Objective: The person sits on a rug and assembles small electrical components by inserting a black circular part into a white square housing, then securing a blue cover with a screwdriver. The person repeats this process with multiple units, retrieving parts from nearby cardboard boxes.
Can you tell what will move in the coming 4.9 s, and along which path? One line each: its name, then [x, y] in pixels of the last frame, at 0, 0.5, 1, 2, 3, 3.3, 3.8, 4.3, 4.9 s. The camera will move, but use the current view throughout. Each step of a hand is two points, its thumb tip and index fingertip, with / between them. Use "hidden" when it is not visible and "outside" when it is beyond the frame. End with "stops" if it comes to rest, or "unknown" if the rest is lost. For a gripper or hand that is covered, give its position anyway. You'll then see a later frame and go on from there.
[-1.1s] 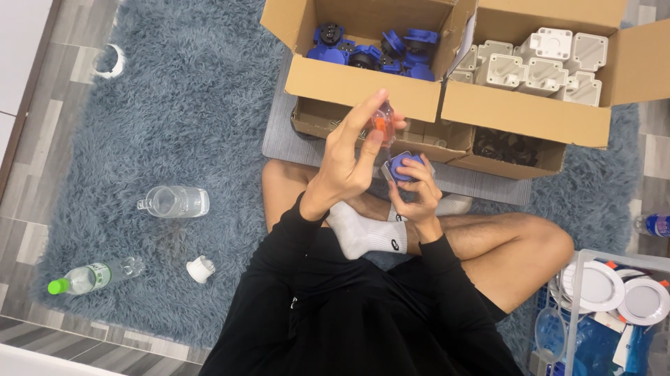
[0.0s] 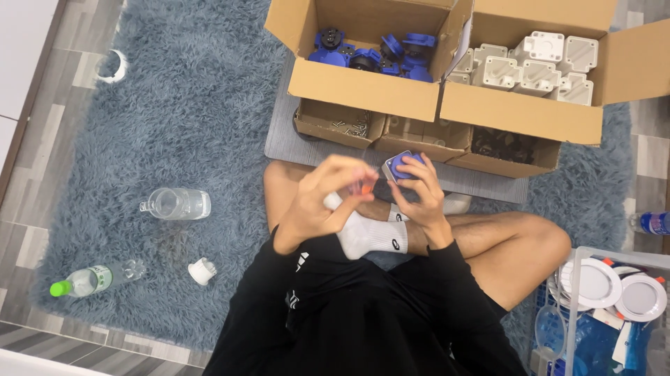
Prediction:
screwdriver with orange and clear handle: [362, 188] [370, 214] [382, 230] [382, 191] stops
white square housing with blue cover: [402, 169] [403, 170] [415, 199] [393, 221] stops
left hand: [370, 195]/[369, 171] [373, 213]/[390, 216] [376, 240]/[391, 246] [393, 233]/[391, 200] [389, 238]/[387, 198] [381, 225]/[384, 201] [387, 231]/[387, 201] [386, 232]/[387, 202] [389, 243]/[389, 204]
right hand: [390, 179]/[398, 182] [388, 178]/[415, 161] [400, 206]/[427, 179] [392, 238]/[407, 203] [393, 234]/[398, 204] [389, 245]/[395, 206] [389, 241]/[395, 209] [389, 238]/[395, 209] [404, 222]/[398, 207]

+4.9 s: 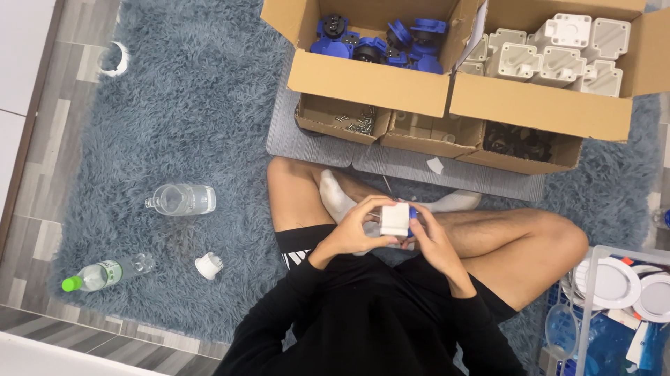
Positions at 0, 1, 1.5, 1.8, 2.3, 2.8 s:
left hand: [394, 241]/[395, 201] [393, 229]/[392, 196] [395, 238]/[395, 201] [394, 238]/[391, 195] [394, 233]/[394, 205] [384, 216]/[393, 205]
right hand: [410, 219]/[404, 202] [394, 236]/[407, 200] [403, 226]/[407, 198] [397, 232]/[406, 201] [403, 226]/[403, 199] [398, 240]/[400, 209]

